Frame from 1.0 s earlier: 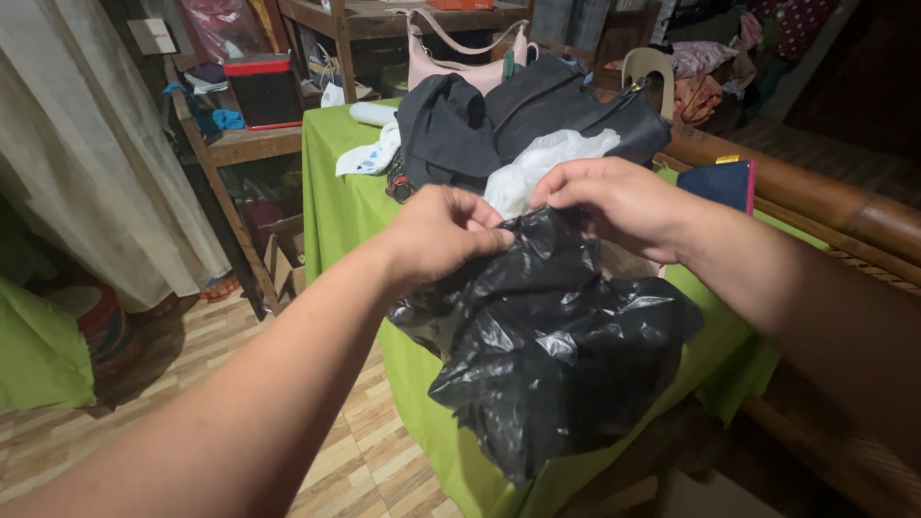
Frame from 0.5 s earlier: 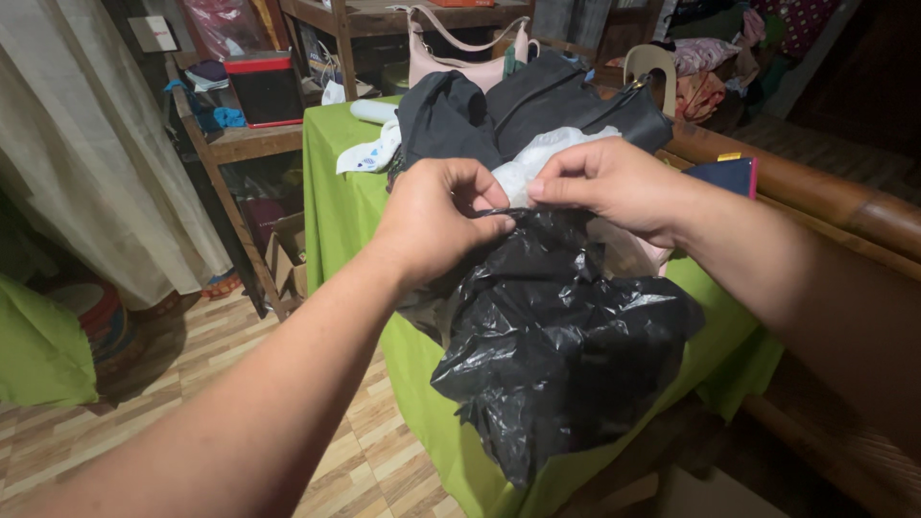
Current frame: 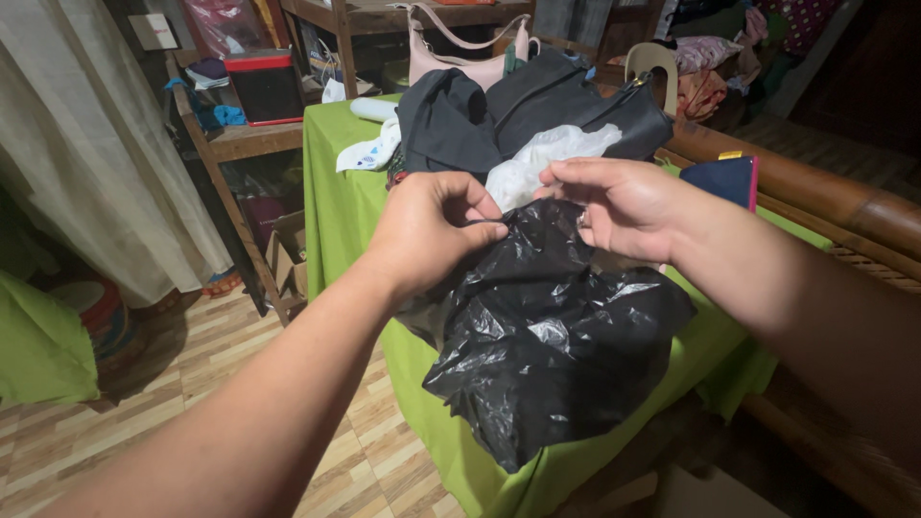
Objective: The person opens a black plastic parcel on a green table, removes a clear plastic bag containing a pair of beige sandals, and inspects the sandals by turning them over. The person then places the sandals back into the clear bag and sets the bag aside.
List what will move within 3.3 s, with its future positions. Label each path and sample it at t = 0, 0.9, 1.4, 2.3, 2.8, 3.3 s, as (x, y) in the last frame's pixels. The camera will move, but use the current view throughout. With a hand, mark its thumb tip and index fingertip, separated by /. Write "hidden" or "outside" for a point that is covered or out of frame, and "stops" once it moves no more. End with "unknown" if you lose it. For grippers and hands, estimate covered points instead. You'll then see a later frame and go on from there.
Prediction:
black plastic parcel: (541, 331) (538, 340) (537, 341) (529, 348) (526, 347) (526, 338)
left hand: (499, 237)/(487, 221) (514, 234)/(509, 237) (522, 214)/(518, 215) (518, 203)/(516, 226) (506, 216)/(514, 215) (510, 210)/(500, 206)
right hand: (560, 169)/(547, 179) (571, 204)/(546, 181) (558, 185)/(557, 187) (535, 215)/(532, 204) (540, 221)/(534, 196) (533, 206)/(528, 214)

